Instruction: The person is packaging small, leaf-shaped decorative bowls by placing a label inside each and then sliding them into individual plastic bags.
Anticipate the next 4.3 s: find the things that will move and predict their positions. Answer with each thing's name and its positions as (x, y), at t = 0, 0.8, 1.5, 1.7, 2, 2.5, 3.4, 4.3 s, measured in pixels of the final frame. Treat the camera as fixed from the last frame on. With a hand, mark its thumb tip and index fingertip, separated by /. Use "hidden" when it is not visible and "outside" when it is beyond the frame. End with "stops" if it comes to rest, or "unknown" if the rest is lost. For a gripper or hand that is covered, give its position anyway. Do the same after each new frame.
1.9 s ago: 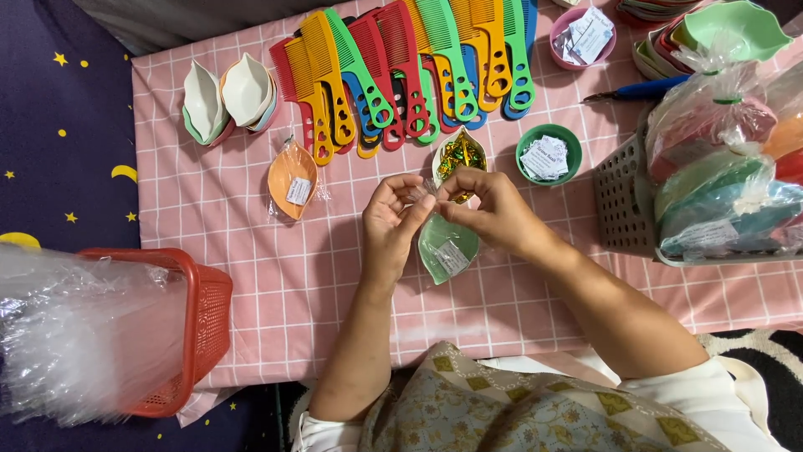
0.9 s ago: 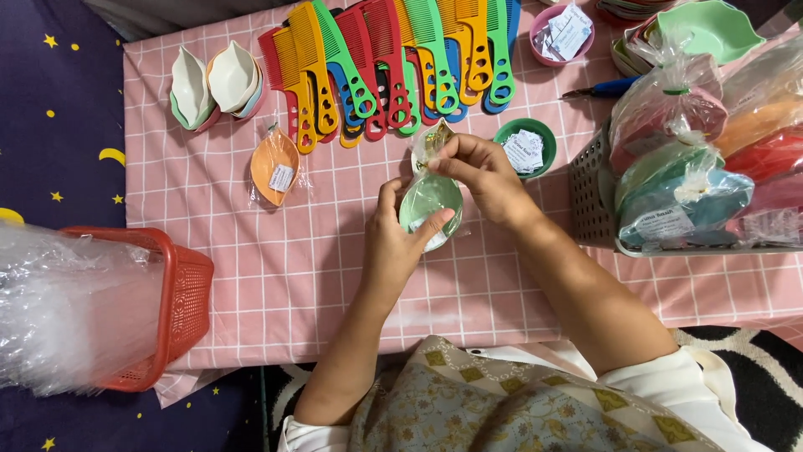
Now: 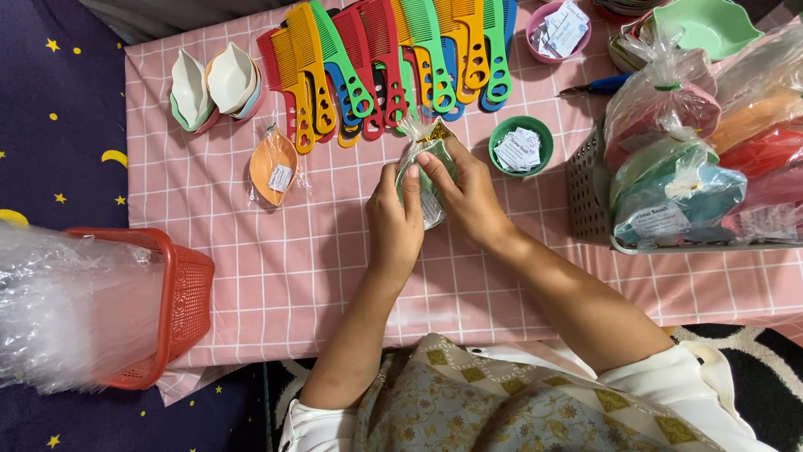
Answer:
green leaf-shaped bowl in clear bag: (425, 186) (205, 166) (219, 170) (200, 182) stops
clear plastic bag: hidden hidden hidden hidden hidden hidden (192, 291) (395, 258)
left hand: (412, 166)/(413, 172) (183, 176)/(183, 172) (213, 171)/(193, 153) (182, 229)/(172, 227) (130, 341)/(83, 348) (97, 336)/(93, 341) (123, 300)/(136, 295) (238, 102)/(230, 89)
right hand: (409, 148)/(421, 161) (451, 133)/(443, 123) (450, 134)/(439, 129) (454, 132)/(442, 130) (457, 134)/(447, 135) (457, 131)/(450, 131) (466, 120)/(459, 122) (474, 111)/(466, 115)

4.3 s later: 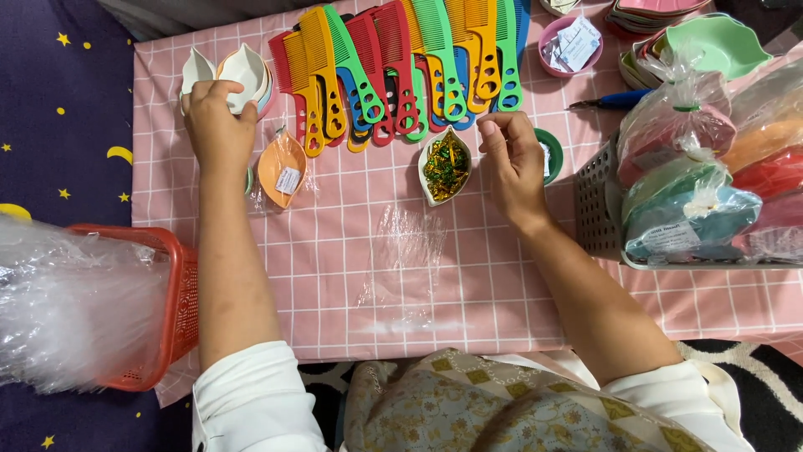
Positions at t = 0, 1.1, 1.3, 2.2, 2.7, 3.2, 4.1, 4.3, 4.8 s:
white leaf-shaped bowl: (243, 75) (299, 64) (384, 124) (454, 150) (451, 166) (437, 187) (424, 212) (420, 215) (422, 192)
clear plastic bag: (404, 266) (404, 266) (404, 266) (400, 267) (396, 269) (413, 261) (413, 246) (413, 246) (423, 215)
left hand: (248, 103)/(240, 90) (282, 95)/(289, 102) (358, 144)/(358, 148) (392, 229)/(397, 201) (393, 226)/(394, 220) (401, 228)/(398, 227) (415, 195)/(427, 205) (413, 191)/(428, 192) (411, 197)/(418, 183)
right hand: (488, 122)/(479, 125) (489, 122)/(480, 121) (493, 117)/(482, 116) (496, 130)/(491, 118) (483, 134)/(483, 121) (453, 153)/(457, 145) (436, 169)/(440, 162) (432, 176)/(436, 172) (505, 130)/(503, 124)

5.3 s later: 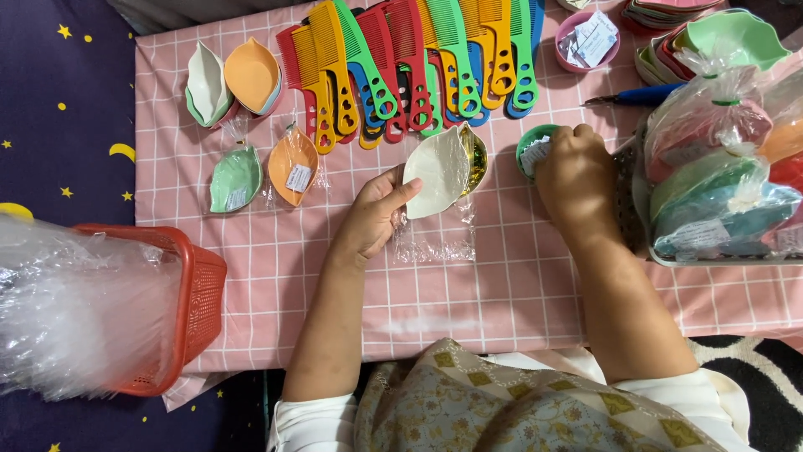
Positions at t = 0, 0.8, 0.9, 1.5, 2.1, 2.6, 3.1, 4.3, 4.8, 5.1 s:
white leaf-shaped bowl: (435, 173) (442, 188) (443, 189) (460, 206) (462, 207) (467, 213) (464, 210) (441, 221) (440, 217) (439, 213)
clear plastic bag: (437, 201) (436, 211) (437, 212) (449, 226) (451, 226) (455, 232) (453, 229) (446, 208) (446, 204) (446, 197)
small white paper label: hidden hidden hidden (491, 151) (488, 164) (483, 170) (477, 187) (443, 217) (438, 221) (434, 214)
left hand: (421, 177)/(427, 165) (426, 190)/(435, 176) (426, 191)/(439, 176) (445, 201)/(458, 186) (451, 209)/(459, 188) (458, 221)/(465, 195) (454, 215)/(459, 188) (427, 179)/(443, 167) (412, 173)/(430, 161) (409, 175)/(429, 159)
right hand: (550, 165)/(563, 152) (567, 143)/(564, 128) (562, 145)/(557, 126) (509, 145)/(494, 140) (507, 154)/(493, 152) (502, 162)/(487, 157) (496, 173)/(484, 165) (464, 180)/(471, 142) (463, 174)/(472, 177) (480, 160)/(480, 157)

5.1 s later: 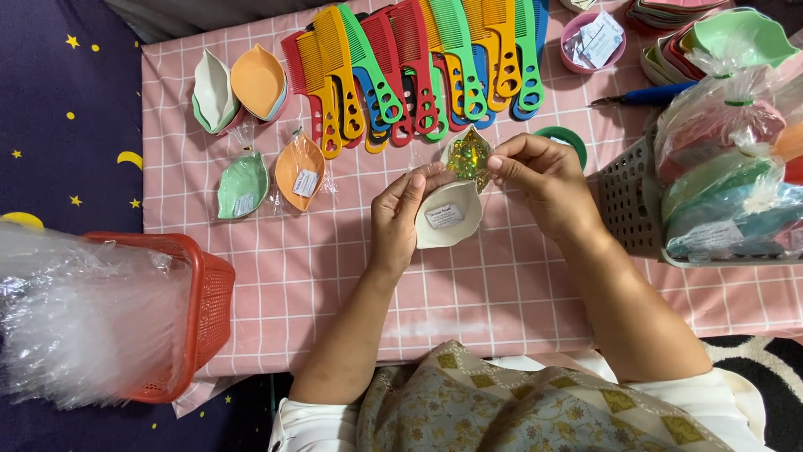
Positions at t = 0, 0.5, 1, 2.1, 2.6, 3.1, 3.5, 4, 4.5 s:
white leaf-shaped bowl: (448, 215) (465, 217) (469, 214) (461, 226) (471, 228) (473, 224) (472, 237) (476, 241) (474, 221)
clear plastic bag: (455, 200) (465, 203) (460, 204) (458, 217) (466, 220) (468, 216) (469, 229) (472, 233) (471, 214)
small white paper label: (443, 216) (459, 217) (464, 216) (455, 225) (466, 229) (465, 226) (466, 239) (470, 242) hidden
left hand: (418, 178)/(437, 162) (434, 185)/(437, 163) (418, 179)/(424, 178) (430, 192)/(429, 188) (446, 199)/(443, 186) (441, 197)/(440, 193) (441, 196)/(440, 203) (452, 212)/(447, 209) (448, 193)/(448, 190)
right hand: (489, 162)/(488, 158) (464, 172)/(469, 169) (478, 161)/(475, 162) (459, 192)/(462, 164) (463, 189)/(463, 156) (455, 198)/(458, 164) (456, 194)/(453, 183) (451, 198)/(451, 190) (460, 189)/(456, 179)

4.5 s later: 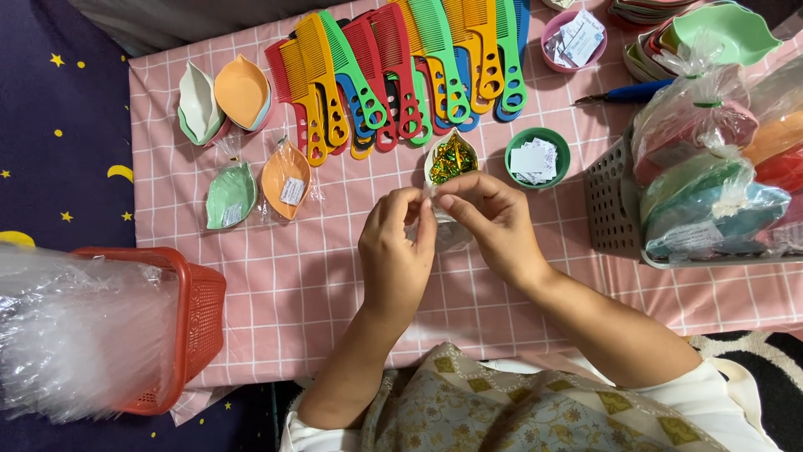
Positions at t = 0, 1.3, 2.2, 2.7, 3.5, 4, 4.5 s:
white leaf-shaped bowl: (452, 230) (451, 214) (452, 219) (452, 220) (446, 213) stops
clear plastic bag: (448, 222) (447, 206) stops
right hand: (436, 198)/(433, 187) (447, 189)/(444, 179) (452, 185)/(436, 186) (446, 191)/(440, 184) (449, 198)/(443, 195) (445, 191)/(438, 194) (444, 189)/(436, 186)

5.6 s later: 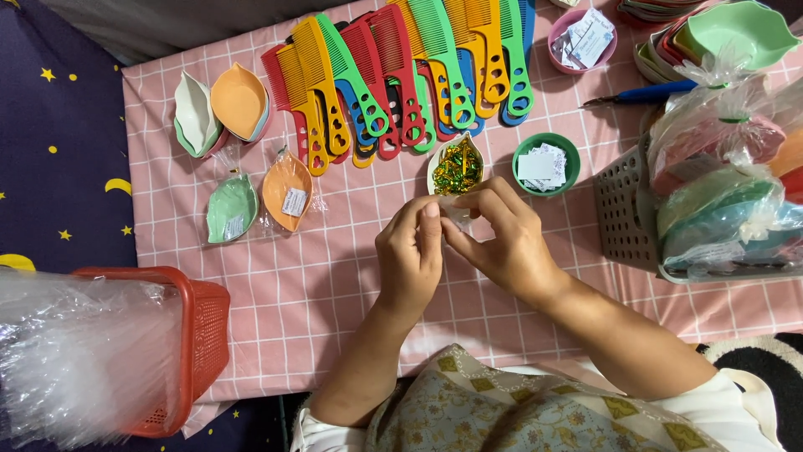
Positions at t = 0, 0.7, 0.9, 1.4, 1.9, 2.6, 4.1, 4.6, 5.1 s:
white leaf-shaped bowl: (454, 226) (447, 266) (446, 257) (405, 222) (395, 218) (407, 223) (422, 230) (435, 241) (429, 241)
clear plastic bag: (454, 218) (448, 257) (445, 246) (400, 216) (391, 213) (402, 218) (416, 225) (430, 235) (426, 236)
small white paper label: hidden (432, 282) (441, 276) (423, 241) (414, 233) (423, 240) (430, 250) (443, 257) (437, 257)
left hand: (429, 204)/(447, 207) (458, 220)/(484, 216) (440, 209)/(456, 201) (358, 180)/(377, 181) (342, 178)/(365, 181) (356, 184)/(379, 190) (374, 184)/(395, 191) (396, 191)/(414, 200) (387, 185)/(404, 190)
right hand: (440, 218)/(453, 204) (455, 215)/(459, 209) (470, 196)/(461, 178) (440, 221)/(435, 204) (442, 208)/(439, 183) (422, 229)/(419, 194) (418, 226)/(425, 198) (417, 221)/(434, 222) (423, 223)/(429, 227)

